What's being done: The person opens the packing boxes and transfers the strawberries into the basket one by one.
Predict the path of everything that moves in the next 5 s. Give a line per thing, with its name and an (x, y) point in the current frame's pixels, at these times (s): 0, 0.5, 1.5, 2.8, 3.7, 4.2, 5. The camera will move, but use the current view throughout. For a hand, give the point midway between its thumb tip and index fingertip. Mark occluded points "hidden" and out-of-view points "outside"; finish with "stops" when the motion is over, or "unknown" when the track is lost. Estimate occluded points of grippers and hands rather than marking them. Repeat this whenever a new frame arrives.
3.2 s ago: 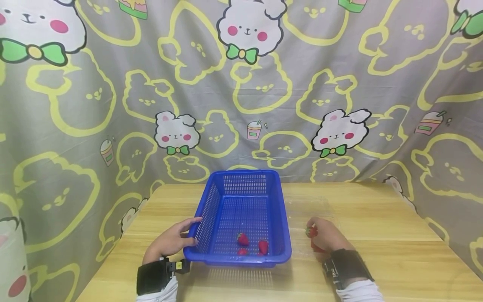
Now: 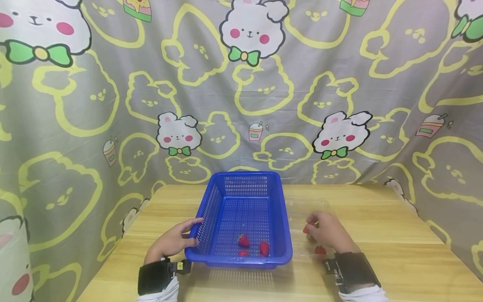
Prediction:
red strawberry: (307, 229) (306, 228) (303, 226) (298, 224) (293, 226) (290, 227) (285, 230)
right hand: (309, 228) (308, 227) (305, 225) (299, 224) (293, 225) (291, 226) (285, 229)

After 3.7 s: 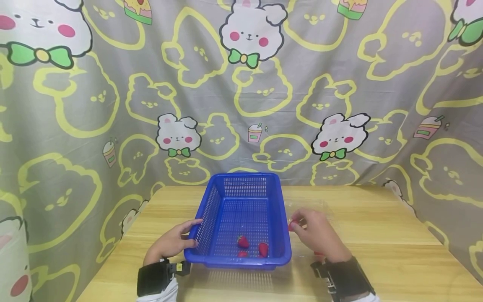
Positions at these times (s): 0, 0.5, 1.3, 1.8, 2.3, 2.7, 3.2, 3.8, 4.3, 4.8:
red strawberry: (292, 226) (289, 228) (284, 231) (281, 232) (277, 234) (273, 236) (268, 238) (265, 241) (263, 247) (263, 247)
right hand: (292, 226) (290, 227) (284, 230) (281, 232) (277, 233) (272, 236) (267, 238) (264, 241) (268, 235) (280, 227)

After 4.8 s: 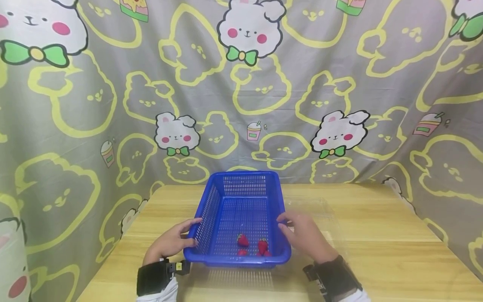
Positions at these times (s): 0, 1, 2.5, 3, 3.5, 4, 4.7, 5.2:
right hand: (280, 226) (305, 221) (308, 238) stops

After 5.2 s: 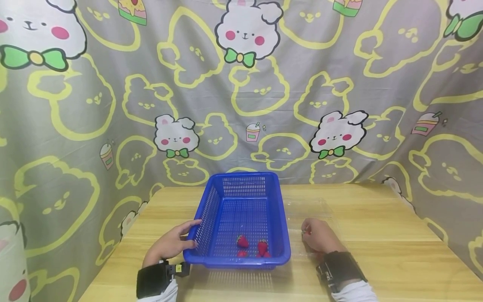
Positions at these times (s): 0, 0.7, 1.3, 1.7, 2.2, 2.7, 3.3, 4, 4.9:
red strawberry with green leaves: (307, 230) (307, 229) (307, 228) (306, 227) (307, 226) (307, 225) (306, 225) (305, 223) (304, 221)
right hand: (306, 237) (306, 236) (304, 235) (304, 234) (304, 233) (304, 232) (303, 229) (302, 227) (300, 225)

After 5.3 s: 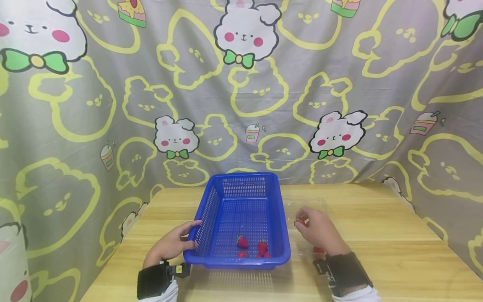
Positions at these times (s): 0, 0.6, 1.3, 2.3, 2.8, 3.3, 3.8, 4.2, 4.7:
red strawberry with green leaves: (302, 221) (300, 220) (291, 220) (276, 225) (270, 232) (271, 233) (257, 238) stops
right hand: (298, 224) (295, 223) (288, 223) (273, 228) (266, 236) (267, 239) (273, 233) (288, 223) (311, 238)

